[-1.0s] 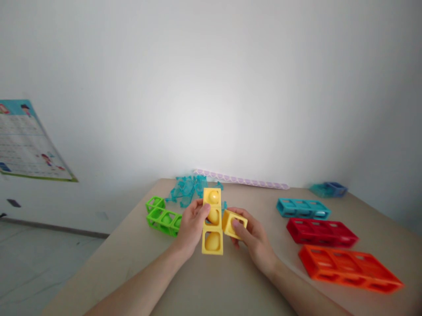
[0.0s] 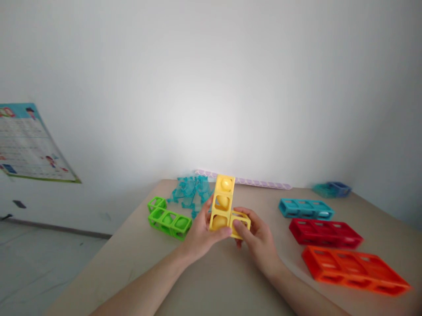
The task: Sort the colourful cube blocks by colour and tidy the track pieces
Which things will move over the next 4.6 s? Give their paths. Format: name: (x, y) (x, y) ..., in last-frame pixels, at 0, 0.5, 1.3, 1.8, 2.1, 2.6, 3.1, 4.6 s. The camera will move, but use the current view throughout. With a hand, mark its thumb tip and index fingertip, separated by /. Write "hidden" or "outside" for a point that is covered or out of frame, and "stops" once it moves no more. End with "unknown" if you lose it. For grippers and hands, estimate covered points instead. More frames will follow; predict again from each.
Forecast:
yellow cube blocks: (226, 211) (227, 214) (237, 224) (237, 207) (241, 215) (235, 215) (231, 222) (227, 226)
left hand: (230, 231)/(221, 200) (231, 231)/(221, 200) (223, 231)/(222, 202) (219, 211)/(214, 212) (231, 229)/(234, 235) (228, 227)/(214, 201) (226, 222)/(222, 211) (221, 214)/(222, 206)
right hand: (234, 220)/(233, 212) (236, 227)/(233, 208) (255, 208)/(248, 207) (254, 207)/(252, 199) (257, 206)/(248, 202) (251, 209)/(244, 202) (238, 220)/(234, 214) (234, 226)/(236, 213)

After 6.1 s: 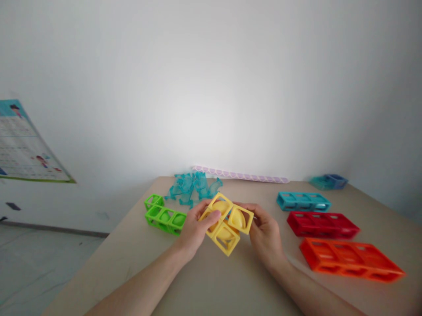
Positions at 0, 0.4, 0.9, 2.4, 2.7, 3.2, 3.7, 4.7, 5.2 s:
yellow cube blocks: (228, 222) (221, 214) (223, 217) (224, 217) (223, 217) (222, 215) (223, 215) (229, 219) (297, 162)
left hand: (221, 211)/(220, 206) (214, 204)/(207, 199) (222, 214)/(209, 205) (226, 220)/(220, 201) (226, 221)/(218, 200) (222, 214)/(216, 201) (226, 219)/(217, 200) (228, 235)/(232, 206) (226, 233)/(231, 210)
right hand: (238, 214)/(236, 208) (237, 216)/(238, 196) (238, 217)/(237, 196) (230, 219)/(227, 203) (229, 221)/(227, 203) (232, 215)/(231, 202) (230, 220)/(232, 205) (226, 227)/(235, 204) (295, 161)/(315, 154)

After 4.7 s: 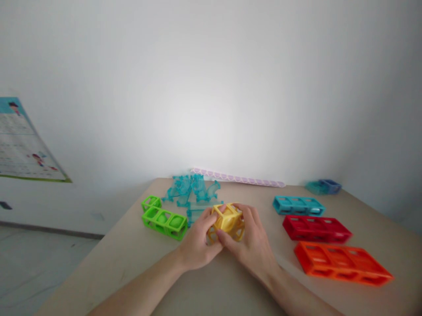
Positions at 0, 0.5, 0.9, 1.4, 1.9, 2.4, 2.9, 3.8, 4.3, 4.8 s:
yellow cube blocks: (226, 221) (293, 167) (304, 187) (309, 189) stops
orange cube block row: (342, 264) (342, 264) (342, 264) (280, 253) (267, 238) (336, 273) (377, 282) (377, 282) (370, 287) (380, 277)
red cube block row: (316, 229) (316, 229) (316, 229) (316, 229) (316, 229) (316, 229) (306, 230) (336, 237) (342, 235) (342, 235)
light blue cube block row: (299, 206) (299, 206) (299, 206) (299, 206) (299, 206) (299, 206) (294, 206) (319, 212) stops
left hand: (225, 238)/(229, 209) (223, 236)/(228, 212) (224, 238)/(231, 219) (222, 235)/(229, 220) (223, 237)/(231, 242) stops
right hand: (223, 229)/(232, 206) (291, 165)/(310, 160) (299, 185)/(310, 180) (232, 188)/(232, 182) (230, 230)/(233, 220) (308, 288)/(297, 254) (301, 217)/(292, 206) (343, 239)/(327, 226) (364, 266)/(336, 251) (346, 247)/(344, 219)

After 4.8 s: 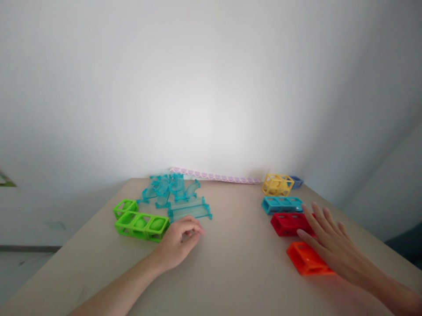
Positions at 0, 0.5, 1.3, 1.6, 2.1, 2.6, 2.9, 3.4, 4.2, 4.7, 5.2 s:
green cube blocks: (141, 223) (141, 223) (153, 228) (153, 239) (160, 242) (176, 261) (177, 257) (182, 243) (185, 244) (184, 243) (183, 236)
left hand: (199, 233)/(204, 238) (197, 235)/(204, 240) (134, 197)/(141, 198) (141, 195)/(139, 193) (144, 194)/(146, 192) (192, 241)/(198, 237) (196, 236)/(201, 235) (191, 214)/(192, 227) (192, 220)/(194, 217) (195, 224)/(187, 218) (186, 209)/(177, 212)
right hand: (303, 234)/(302, 210) (266, 232)/(258, 211) (157, 240)/(161, 211) (176, 243)/(171, 220) (187, 253)/(179, 237) (201, 239)/(196, 223) (202, 223)/(193, 216) (207, 220)/(211, 205) (201, 217)/(199, 220) (204, 212)/(199, 217) (187, 234)/(190, 240)

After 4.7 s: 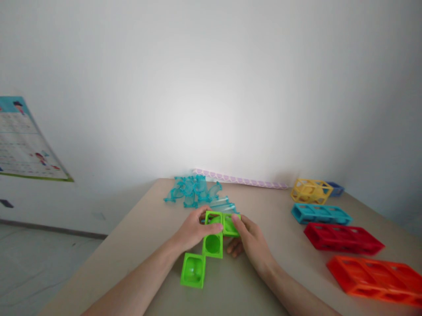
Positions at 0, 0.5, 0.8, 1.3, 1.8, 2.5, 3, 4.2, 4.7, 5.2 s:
green cube blocks: (212, 243) (210, 236) (214, 232) (219, 222) (218, 221) (217, 219) (219, 217) (225, 227) (222, 222) (225, 224)
left hand: (223, 225)/(214, 219) (214, 210)/(204, 212) (210, 206)/(200, 209) (212, 208)/(213, 203) (209, 206)/(211, 207) (218, 220)/(219, 213) (213, 214)/(217, 212) (227, 237)/(226, 227) (226, 232)/(220, 209) (226, 232)/(217, 210)
right hand: (231, 215)/(225, 219) (216, 234)/(218, 241) (214, 238)/(220, 237) (224, 225)/(232, 229) (227, 227)/(232, 226) (232, 238)/(231, 231) (229, 237)/(234, 211) (253, 209)/(249, 199) (240, 213)/(234, 203) (236, 219)/(235, 203)

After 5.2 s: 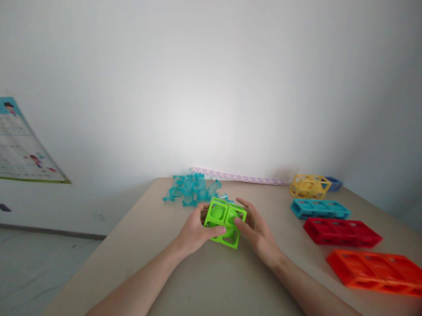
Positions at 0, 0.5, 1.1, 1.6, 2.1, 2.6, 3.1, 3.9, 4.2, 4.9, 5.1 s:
green cube blocks: (224, 222) (223, 221) (220, 227) (218, 230) (220, 233) (236, 218) (262, 191) (273, 185) (277, 184) stops
straight translucent teal track piece: (226, 203) (226, 203) (226, 203) (226, 203) (226, 203) (226, 203) (226, 203) (226, 203) (226, 203) (224, 204) (218, 200)
left hand: (226, 229)/(216, 208) (224, 225)/(218, 207) (222, 236)/(217, 205) (220, 234)/(220, 215) (219, 216)/(219, 212) (230, 240)/(226, 204) (225, 229)/(223, 205) (222, 235)/(228, 221) (222, 235)/(228, 221) (219, 226)/(224, 222) (216, 223)/(221, 223)
right hand: (236, 216)/(234, 200) (233, 220)/(226, 207) (229, 236)/(226, 220) (227, 231)/(223, 217) (227, 230)/(230, 204) (231, 228)/(240, 204) (253, 194)/(266, 182) (265, 191)/(271, 177) (269, 189)/(270, 177) (243, 191)/(241, 179) (237, 183)/(236, 177)

